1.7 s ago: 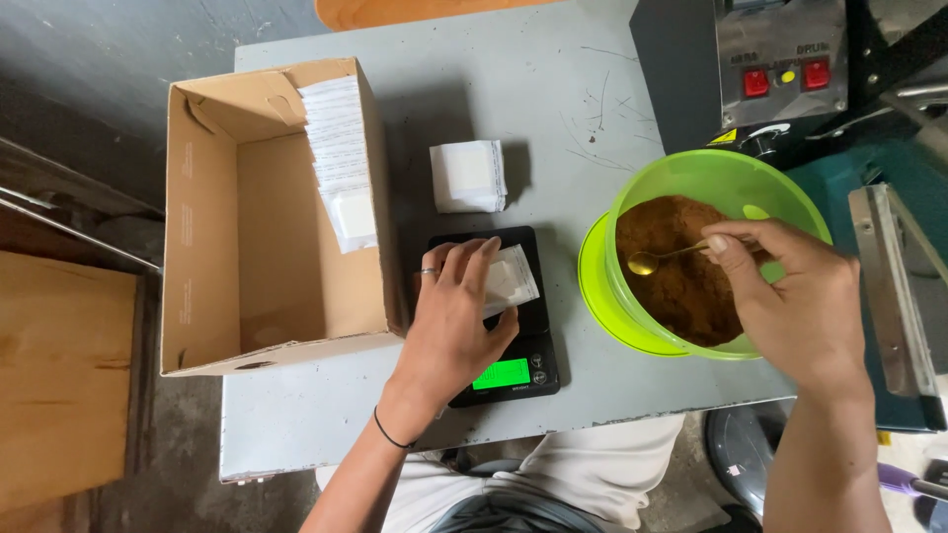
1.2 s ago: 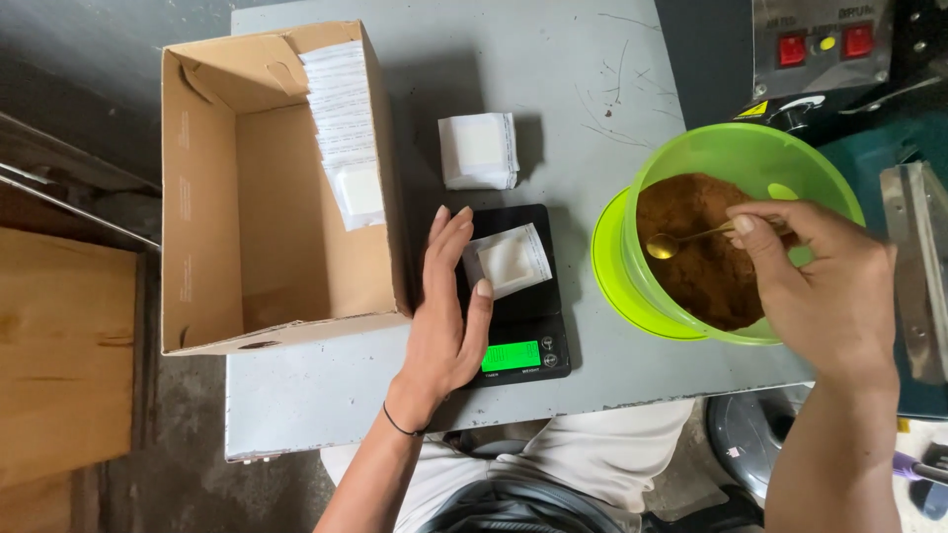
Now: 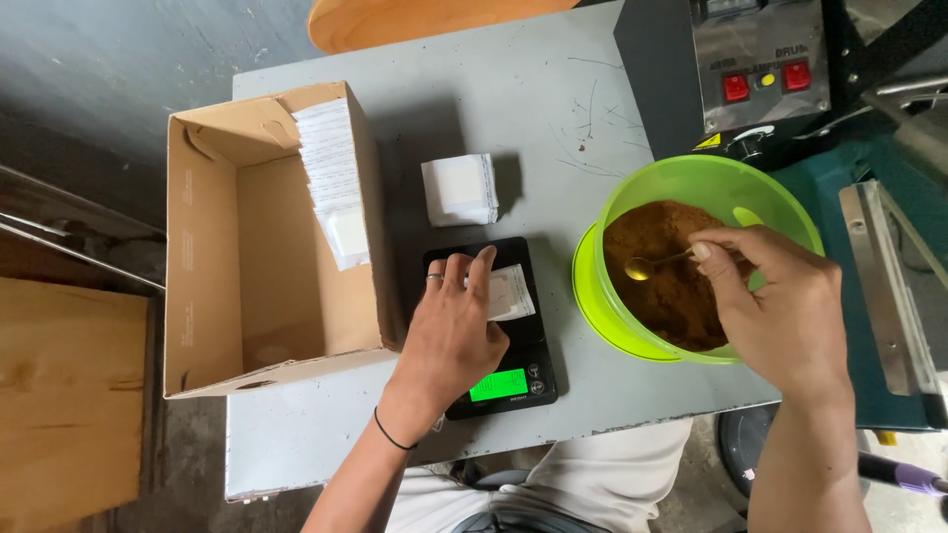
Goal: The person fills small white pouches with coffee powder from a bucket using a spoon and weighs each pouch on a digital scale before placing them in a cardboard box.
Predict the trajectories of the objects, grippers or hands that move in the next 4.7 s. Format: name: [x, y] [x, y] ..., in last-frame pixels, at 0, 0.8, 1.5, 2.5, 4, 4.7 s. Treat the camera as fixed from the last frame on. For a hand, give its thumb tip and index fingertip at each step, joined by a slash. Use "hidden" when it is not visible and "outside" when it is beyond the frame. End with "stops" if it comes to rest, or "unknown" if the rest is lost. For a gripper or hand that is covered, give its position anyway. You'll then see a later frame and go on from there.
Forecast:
gold metal spoon: [671, 259] [701, 236] [660, 300] [707, 249] [722, 238] [595, 308]
small white pouch: [505, 295] [523, 273] [581, 293] [562, 285] [555, 290] [569, 301]
left hand: [481, 324]/[487, 251] [537, 300]/[532, 269] [585, 319]/[583, 257] [574, 312]/[567, 258] [567, 316]/[557, 264] [568, 327]/[572, 279]
right hand: [707, 251]/[701, 239] [762, 231]/[752, 223] [715, 330]/[711, 313] [733, 266]/[725, 251] [753, 251]/[748, 241] [618, 315]/[613, 308]

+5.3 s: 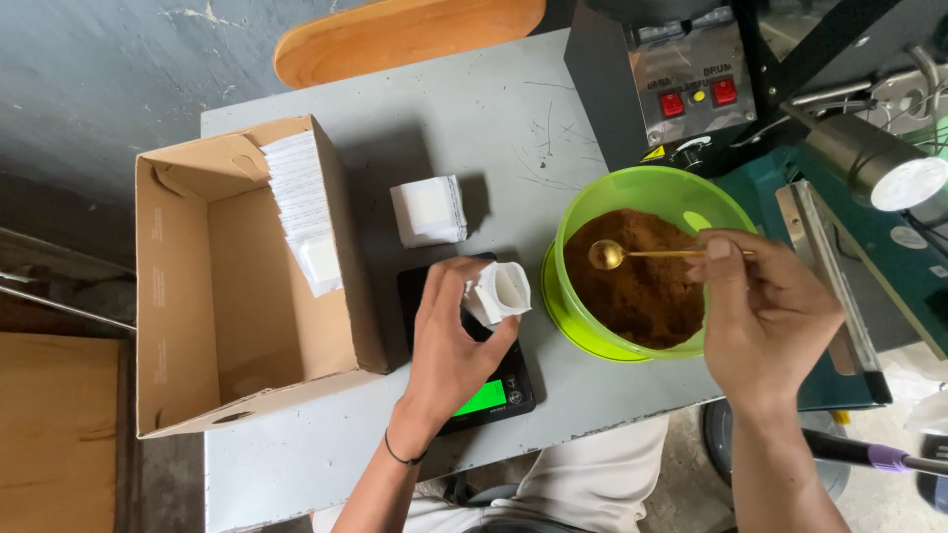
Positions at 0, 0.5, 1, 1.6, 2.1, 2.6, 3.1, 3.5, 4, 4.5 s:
gold metal spoon: [655, 253] [638, 277] [639, 270] [630, 275] [638, 293] [628, 319] [656, 340] stops
small white pouch: [498, 293] [471, 305] [466, 305] [466, 305] [475, 303] [477, 303] [476, 302] [469, 305] [438, 321] [410, 326]
left hand: [509, 316]/[492, 269] [471, 331]/[456, 273] [468, 319]/[438, 270] [448, 326]/[431, 279] [477, 330]/[453, 274] [481, 330]/[462, 279] [475, 332]/[460, 271] [484, 335]/[430, 273] [432, 333]/[440, 324] [421, 360]/[415, 322]
right hand: [718, 242]/[708, 232] [654, 271]/[646, 258] [651, 268]/[646, 257] [649, 266]/[641, 259] [650, 283]/[646, 280] [642, 324]/[640, 315] [584, 358]/[583, 374] [487, 331]/[511, 282] [459, 299]/[464, 328] [427, 297]/[460, 330]

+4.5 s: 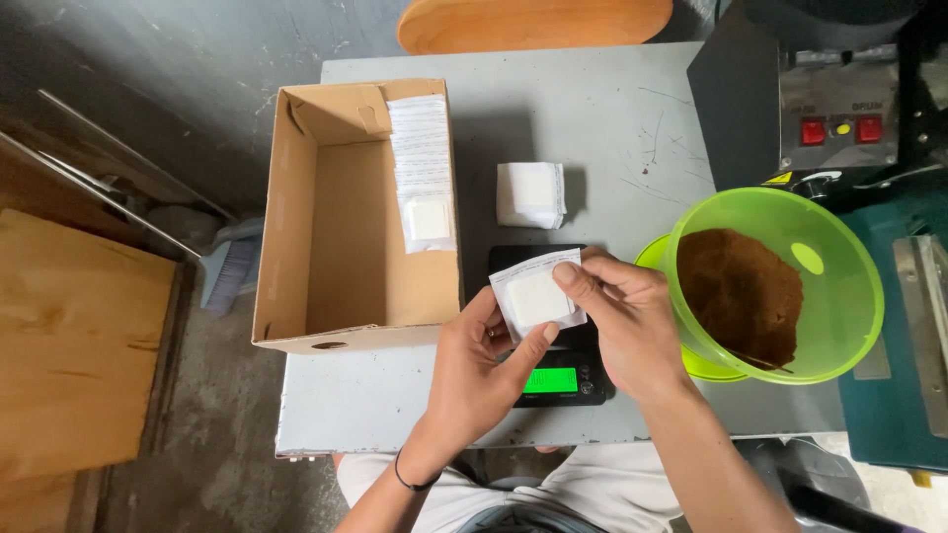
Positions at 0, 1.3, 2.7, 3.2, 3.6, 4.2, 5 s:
small white pouch: [539, 295] [383, 237] [425, 222] [426, 219] [427, 215] [425, 220] hidden
left hand: [552, 328]/[544, 292] [363, 232]/[367, 228] [433, 260]/[392, 225] [432, 250]/[391, 211] [429, 247]/[395, 210] [429, 254]/[388, 207] [509, 185]/[493, 194]
right hand: [559, 271]/[582, 308] [502, 214]/[482, 244] [437, 242]/[452, 226] [437, 245]/[454, 228] [439, 245]/[455, 228] [437, 234]/[464, 219] [599, 191]/[587, 199]

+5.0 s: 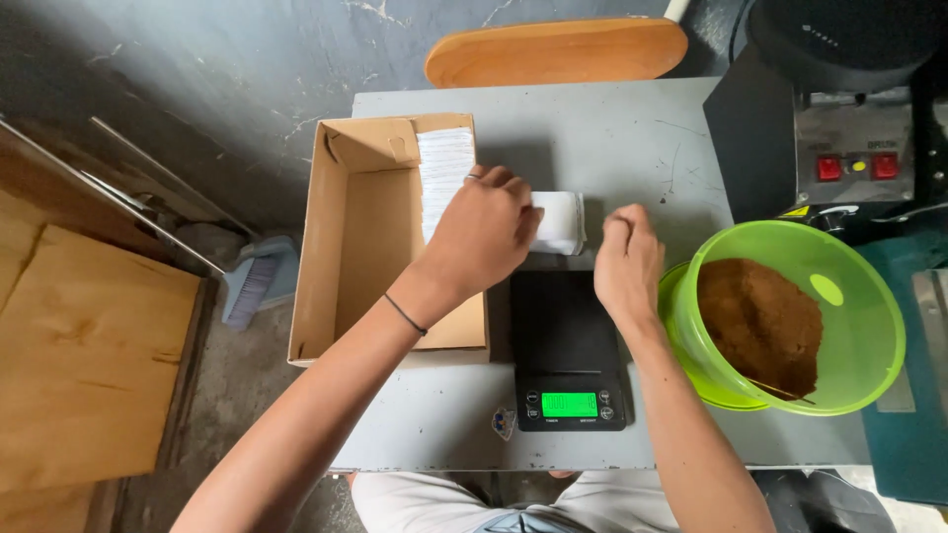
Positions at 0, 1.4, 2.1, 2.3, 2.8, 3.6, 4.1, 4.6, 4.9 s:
small white pouch: [554, 219] [567, 216] [591, 212] [595, 217] [579, 253] [579, 286] [585, 290] stops
left hand: [533, 213]/[516, 221] [552, 240]/[548, 221] [558, 202]/[574, 196] [566, 198]/[568, 201] [534, 228]/[533, 223] [581, 296]/[584, 296] [602, 300]/[600, 303] stops
right hand: [619, 220]/[606, 227] [609, 230]/[597, 224] [592, 218]/[610, 186] [596, 216]/[601, 229] [614, 244]/[612, 266] [598, 290]/[589, 282] [613, 300]/[597, 290] stops

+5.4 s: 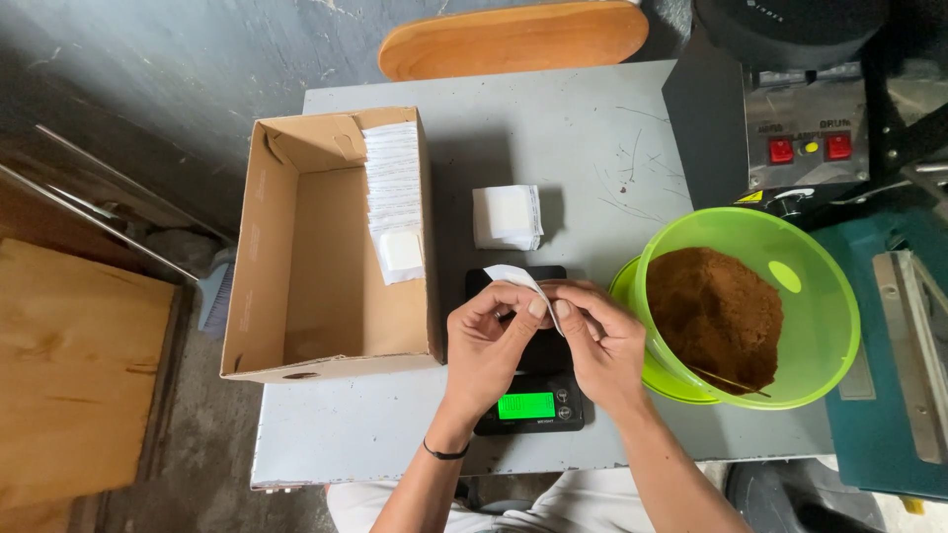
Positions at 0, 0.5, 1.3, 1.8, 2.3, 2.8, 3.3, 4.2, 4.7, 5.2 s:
small white pouch: [526, 290] [526, 290] [526, 289] [522, 288] [527, 291] [535, 290] [542, 307] [546, 341] [545, 338] [558, 335]
left hand: [544, 303]/[545, 302] [553, 310]/[541, 301] [546, 301]/[543, 307] [539, 309]/[533, 315] [526, 315]/[516, 326] [539, 331]/[524, 337] [496, 346]/[523, 254] [545, 342]/[553, 306] [539, 347]/[547, 314] [571, 344]/[558, 300]
right hand: [560, 301]/[544, 290] [558, 302]/[544, 291] [559, 302]/[543, 291] [549, 306]/[541, 295] [556, 304]/[552, 313] [544, 314]/[531, 303] [566, 320]/[543, 325] [517, 382]/[558, 348] [509, 383]/[551, 359] [538, 384]/[554, 342]

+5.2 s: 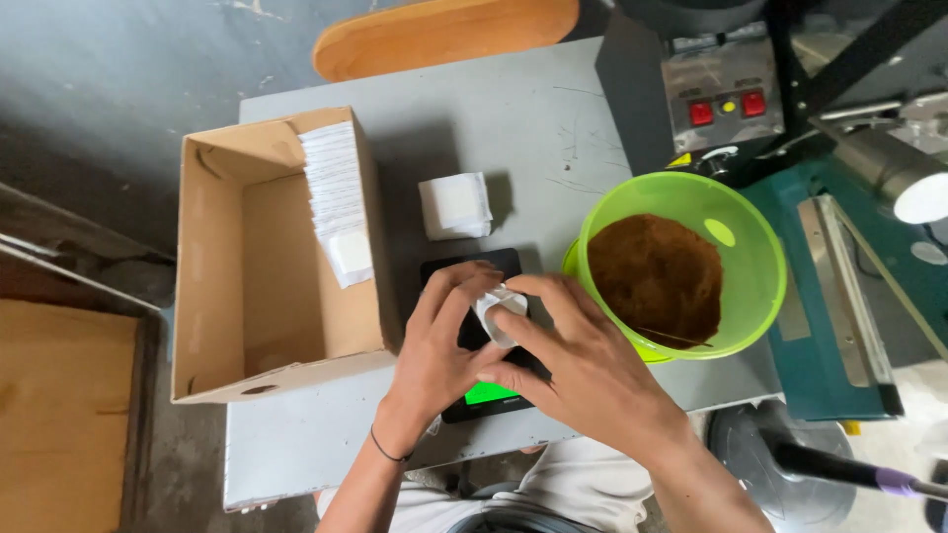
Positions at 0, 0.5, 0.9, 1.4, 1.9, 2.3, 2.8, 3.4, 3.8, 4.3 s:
gold metal spoon: [674, 338] [674, 338] [665, 330] [658, 274] [657, 260] [660, 225] [648, 240] [665, 244] [687, 240] [628, 294]
small white pouch: [501, 314] [538, 312] [558, 313] [561, 304] [569, 292] [571, 291] [567, 295] [579, 284] stops
left hand: [515, 321]/[498, 281] [541, 331]/[540, 282] [559, 335]/[564, 290] [575, 327]/[562, 283] [586, 321]/[563, 266] [588, 317]/[567, 264] [586, 322]/[562, 266] [607, 317]/[569, 258] [605, 314]/[570, 262] [607, 315]/[575, 266]
right hand: [487, 364]/[496, 321] [715, 289]/[703, 312] [706, 336]/[743, 336] [678, 254]/[672, 259] [669, 238]/[659, 250] [694, 225]/[674, 213] [666, 230]/[652, 229] [716, 209]/[692, 221] [769, 198]/[733, 212] [694, 300]/[660, 290]

